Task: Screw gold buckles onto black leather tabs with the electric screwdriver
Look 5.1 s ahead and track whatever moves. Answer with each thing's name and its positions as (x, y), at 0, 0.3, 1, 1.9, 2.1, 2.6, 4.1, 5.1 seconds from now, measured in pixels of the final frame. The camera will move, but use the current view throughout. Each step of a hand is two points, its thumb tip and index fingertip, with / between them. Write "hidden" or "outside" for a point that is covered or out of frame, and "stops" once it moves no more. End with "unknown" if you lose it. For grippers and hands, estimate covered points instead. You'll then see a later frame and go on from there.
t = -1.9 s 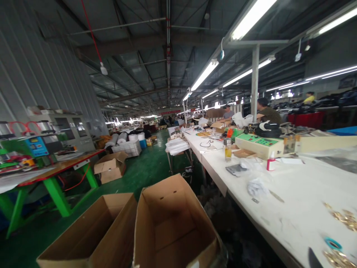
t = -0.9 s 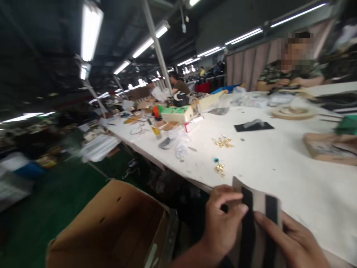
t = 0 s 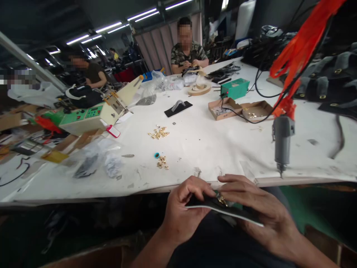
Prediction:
black and beige leather panel with handle: (223, 209) (256, 236) (294, 242) (311, 255) (313, 256) (309, 253) (242, 204) (236, 199)
gold buckle: (221, 199) (246, 213) (281, 219) (287, 227) (289, 229) (291, 230) hidden hidden
left hand: (219, 210)/(203, 206) (243, 229)/(230, 229) (274, 232)/(291, 226) (292, 251)/(298, 241) (294, 250)/(300, 241) (287, 242)/(298, 236) (235, 182)/(229, 176) (226, 170)/(218, 162)
right hand: (232, 216)/(219, 201) (265, 242)/(243, 214) (298, 255)/(280, 220) (293, 234)/(285, 229) (295, 236)/(287, 230) (296, 236)/(289, 233) (236, 175)/(241, 186) (226, 168)/(237, 172)

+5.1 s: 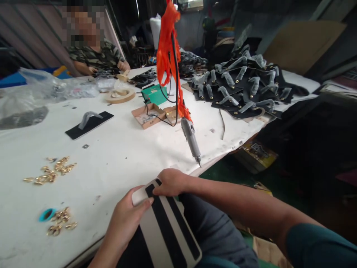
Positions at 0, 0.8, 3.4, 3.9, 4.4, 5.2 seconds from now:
black and beige leather panel with handle: (166, 227) (171, 240) hidden hidden (162, 218) (167, 245)
left hand: (152, 195)/(146, 187) (156, 209)/(149, 200) unknown
right hand: (152, 193)/(163, 192) (151, 197)/(156, 199) (187, 118)/(189, 118) (212, 147)/(211, 150) (149, 196)/(151, 195) (151, 202)/(157, 205)

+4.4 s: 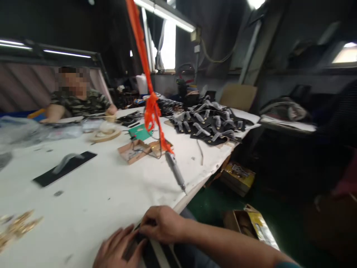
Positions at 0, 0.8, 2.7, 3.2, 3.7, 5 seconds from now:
black and beige leather panel with handle: (156, 255) outside (166, 264) outside outside outside
gray electric screwdriver: (175, 170) (175, 170) (180, 166) (144, 196) (143, 198) (146, 205)
small round-headed metal screw: hidden hidden (146, 233) (146, 242) hidden hidden
right hand: (143, 230)/(144, 230) (144, 239)/(150, 243) (167, 172)/(174, 177) (123, 222)/(139, 220) (121, 225)/(138, 224) (122, 242)/(131, 239)

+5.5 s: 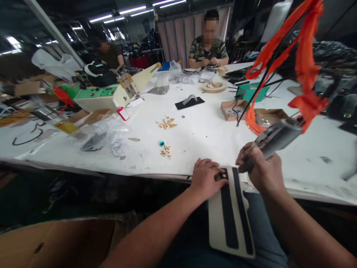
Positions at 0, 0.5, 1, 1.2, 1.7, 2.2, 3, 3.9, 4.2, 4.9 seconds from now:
black and beige leather panel with handle: (230, 213) (232, 212) (233, 212) (205, 209) (150, 207) (156, 199) (197, 193) (198, 187) (196, 183) (203, 189)
gray electric screwdriver: (271, 142) (285, 153) (299, 162) stops
gold buckle: hidden hidden hidden hidden (168, 158) (175, 159) (201, 177) (203, 181) (202, 180) hidden
small round-headed metal screw: hidden (223, 176) (222, 193) hidden hidden hidden hidden hidden hidden hidden
left hand: (228, 184)/(225, 173) (228, 183)/(225, 173) (214, 179)/(216, 173) (171, 191)/(195, 185) (138, 200)/(145, 192) (148, 190)/(153, 184) (191, 185)/(193, 178) (200, 190)/(201, 183) (198, 190)/(203, 180) (211, 211)/(202, 183)

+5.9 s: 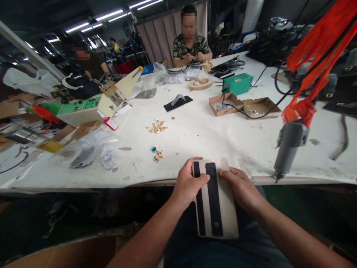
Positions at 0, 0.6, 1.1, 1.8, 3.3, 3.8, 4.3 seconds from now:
black and beige leather panel with handle: (215, 199) (213, 192) (215, 201) (215, 202) (214, 190) (213, 197) (213, 201)
small round-headed metal screw: (216, 224) (214, 214) (216, 221) (215, 220) hidden (214, 220) (215, 221)
left hand: (210, 178)/(203, 160) (207, 173)/(202, 159) (205, 173)/(204, 161) (208, 173)/(209, 164) (207, 173)/(207, 164) (210, 174)/(209, 165) (212, 175)/(210, 166)
right hand: (218, 171)/(214, 172) (214, 170)/(216, 178) (210, 167)/(215, 171) (212, 168)/(212, 169) (258, 121)/(261, 124) unknown

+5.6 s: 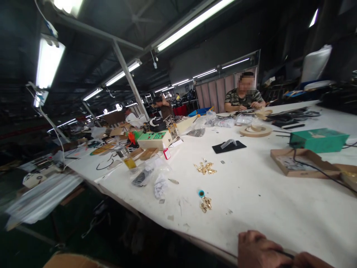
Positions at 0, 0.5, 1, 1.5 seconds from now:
small round-headed metal screw: hidden (292, 261) (297, 265) (298, 266)

